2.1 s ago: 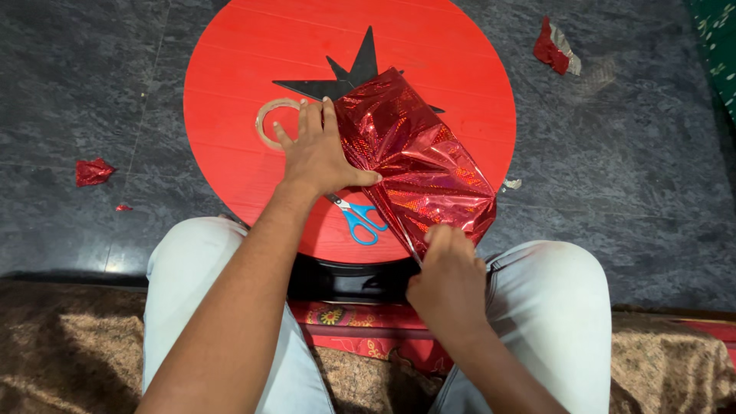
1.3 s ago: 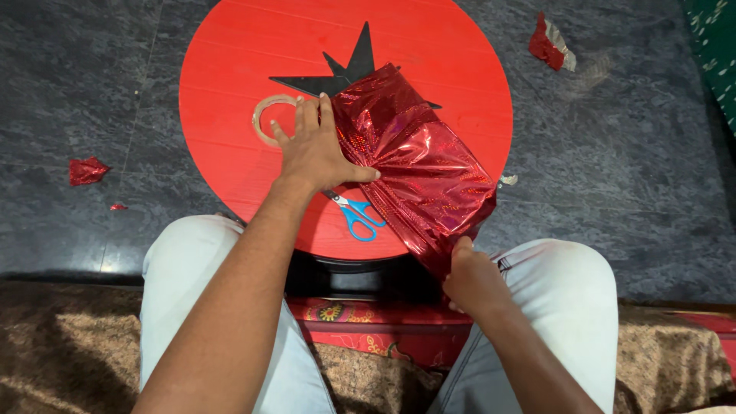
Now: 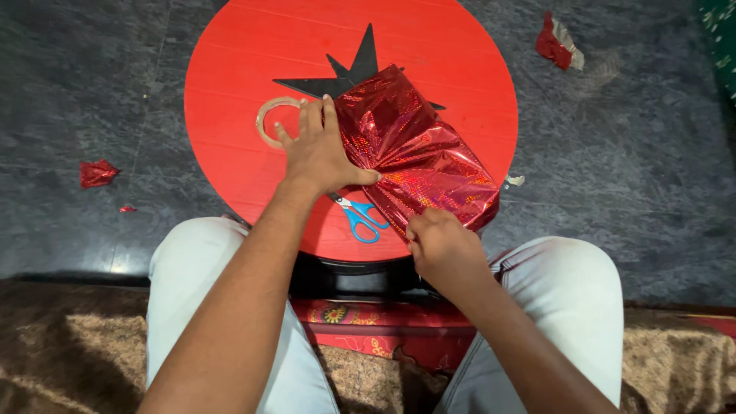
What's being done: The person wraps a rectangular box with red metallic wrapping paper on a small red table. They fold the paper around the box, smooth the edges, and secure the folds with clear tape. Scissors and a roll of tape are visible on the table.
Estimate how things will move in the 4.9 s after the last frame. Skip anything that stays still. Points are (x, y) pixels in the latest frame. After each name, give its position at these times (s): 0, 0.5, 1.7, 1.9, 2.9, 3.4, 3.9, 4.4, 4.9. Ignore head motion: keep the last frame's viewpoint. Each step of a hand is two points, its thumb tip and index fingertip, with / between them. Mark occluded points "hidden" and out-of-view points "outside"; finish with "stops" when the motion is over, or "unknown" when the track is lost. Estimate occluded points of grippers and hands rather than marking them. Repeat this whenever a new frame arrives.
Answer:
box wrapped in red metallic paper: (417, 164) (420, 172) (414, 193) stops
left hand: (377, 184)/(321, 95) (374, 186)/(319, 97) (368, 213)/(352, 111) (373, 217)/(351, 114) (346, 120)/(334, 95) (323, 160)/(326, 153) (362, 162)/(350, 151) (368, 164)/(365, 138) (355, 136)/(349, 108)
right hand: (419, 244)/(418, 241) (455, 260)/(451, 263) (373, 168)/(370, 149) (373, 177)/(370, 154) (382, 155)/(378, 146) (385, 157)/(385, 146) (394, 148)/(392, 136) (371, 170)/(385, 131) (370, 182)/(378, 145)

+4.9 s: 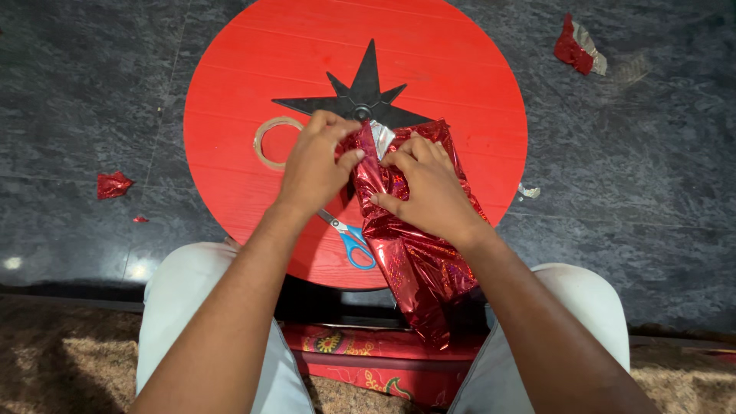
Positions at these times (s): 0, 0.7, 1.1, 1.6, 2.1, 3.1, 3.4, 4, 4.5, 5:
left hand: (361, 154)/(356, 126) (350, 129)/(344, 85) (348, 122)/(357, 115) (348, 115)/(338, 109) (348, 109)/(338, 115) (353, 107)/(342, 114) (351, 122)/(345, 92) (357, 115)/(352, 125) (361, 112)/(354, 122) (368, 120)/(360, 121)
right hand: (376, 202)/(385, 164) (376, 200)/(391, 160) (376, 199)/(389, 164) (377, 197)/(389, 166) (376, 197)/(382, 160) (357, 157)/(377, 137) (367, 156)/(387, 136) (368, 148)/(374, 159) (353, 149)/(380, 135) (367, 152)/(371, 164)

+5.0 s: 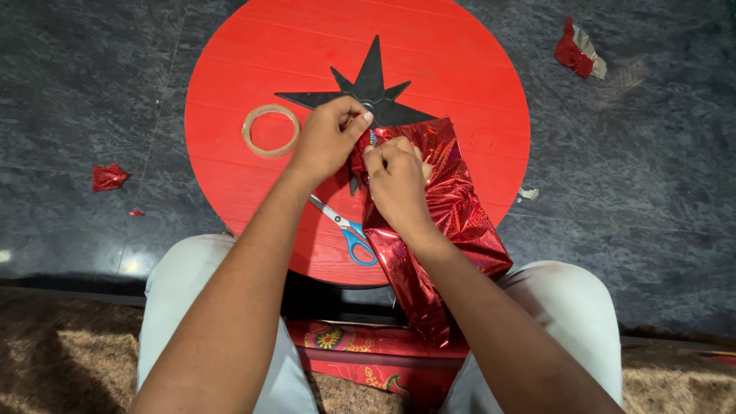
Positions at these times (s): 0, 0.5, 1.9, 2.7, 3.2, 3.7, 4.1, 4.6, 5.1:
left hand: (370, 118)/(363, 119) (364, 130)/(369, 113) (364, 108)/(366, 117) (371, 108)/(367, 118) (363, 104)/(352, 99) (376, 174)/(369, 146) (378, 182)/(372, 145) (377, 187)/(370, 144) (378, 180)/(372, 145)
right hand: (369, 149)/(373, 162) (370, 154)/(371, 165) (381, 146)/(377, 151) (354, 154)/(365, 157) (367, 153)/(371, 156) (375, 153)/(373, 156) (379, 158)/(378, 149) (392, 186)/(405, 183) (384, 207)/(398, 206)

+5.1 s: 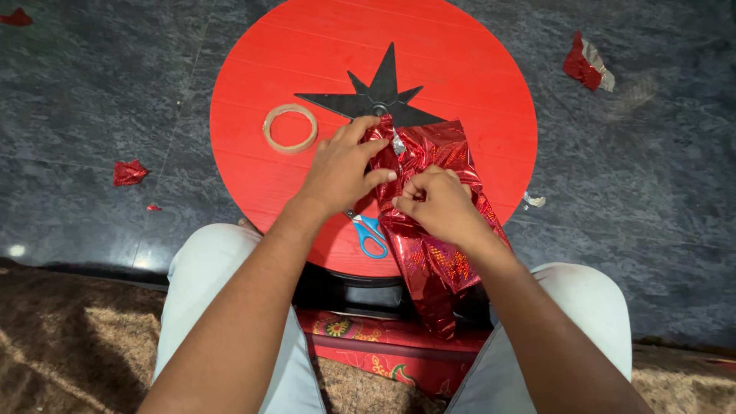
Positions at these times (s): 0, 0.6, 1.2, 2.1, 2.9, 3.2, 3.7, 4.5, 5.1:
left hand: (391, 179)/(385, 144) (372, 128)/(376, 106) (372, 121)/(370, 124) (387, 125)/(382, 124) (392, 127)/(388, 124) (386, 119)/(364, 121) (360, 168)/(359, 152) (391, 178)/(386, 150) (399, 195)/(393, 156)
right hand: (396, 204)/(409, 204) (399, 210)/(414, 211) (399, 209)/(411, 210) (410, 210)/(410, 206) (415, 209)/(408, 170) (414, 208)/(406, 163) (416, 212)/(406, 168) (408, 181)/(398, 166) (402, 186)/(400, 161)

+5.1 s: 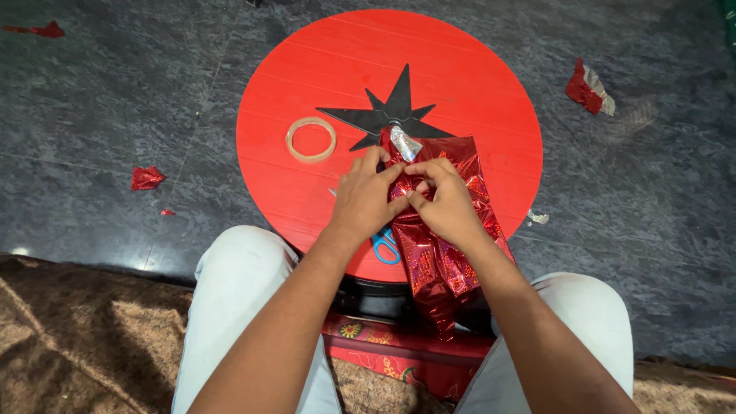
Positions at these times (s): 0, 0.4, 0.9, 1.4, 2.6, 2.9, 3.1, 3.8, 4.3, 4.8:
left hand: (408, 204)/(403, 167) (412, 210)/(402, 164) (419, 213)/(406, 165) (419, 216)/(408, 167) (416, 217)/(404, 166) (413, 218)/(403, 165) (413, 217)/(404, 148) (412, 214)/(415, 147) (409, 213)/(398, 143) (394, 159)/(386, 132)
right hand: (410, 195)/(409, 172) (424, 159)/(427, 146) (394, 141)/(398, 122) (411, 135)/(403, 132) (462, 154)/(450, 149) (426, 152)/(433, 143) (424, 156)/(429, 152) (423, 157)/(425, 153) (413, 160)/(412, 154) (417, 169)/(399, 165)

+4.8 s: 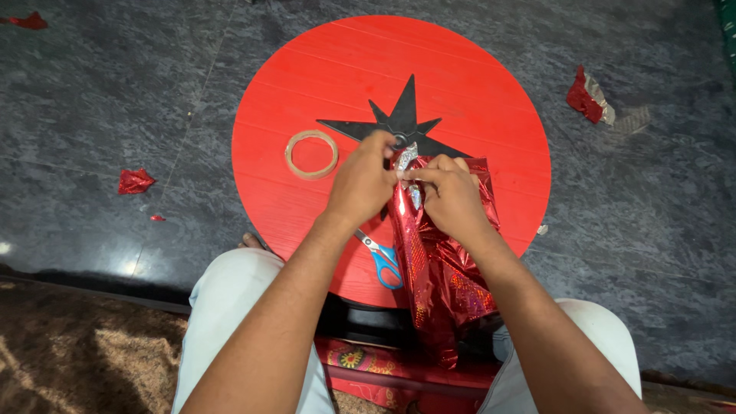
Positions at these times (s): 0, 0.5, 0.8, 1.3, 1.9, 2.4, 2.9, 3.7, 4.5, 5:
left hand: (400, 174)/(392, 144) (371, 178)/(375, 177) (383, 189)/(388, 176) (383, 197)/(380, 183) (388, 195)/(385, 179) (405, 205)/(391, 175) (409, 210)/(406, 155) (413, 215)/(404, 148) (415, 218)/(408, 152) (418, 218)/(410, 152)
right hand: (423, 184)/(404, 178) (429, 192)/(400, 180) (427, 181)/(416, 164) (427, 200)/(416, 194) (417, 210)/(407, 192) (420, 207)/(412, 187) (423, 194)/(414, 183) (444, 145)/(433, 140) (421, 159)/(422, 148) (422, 141)/(421, 136)

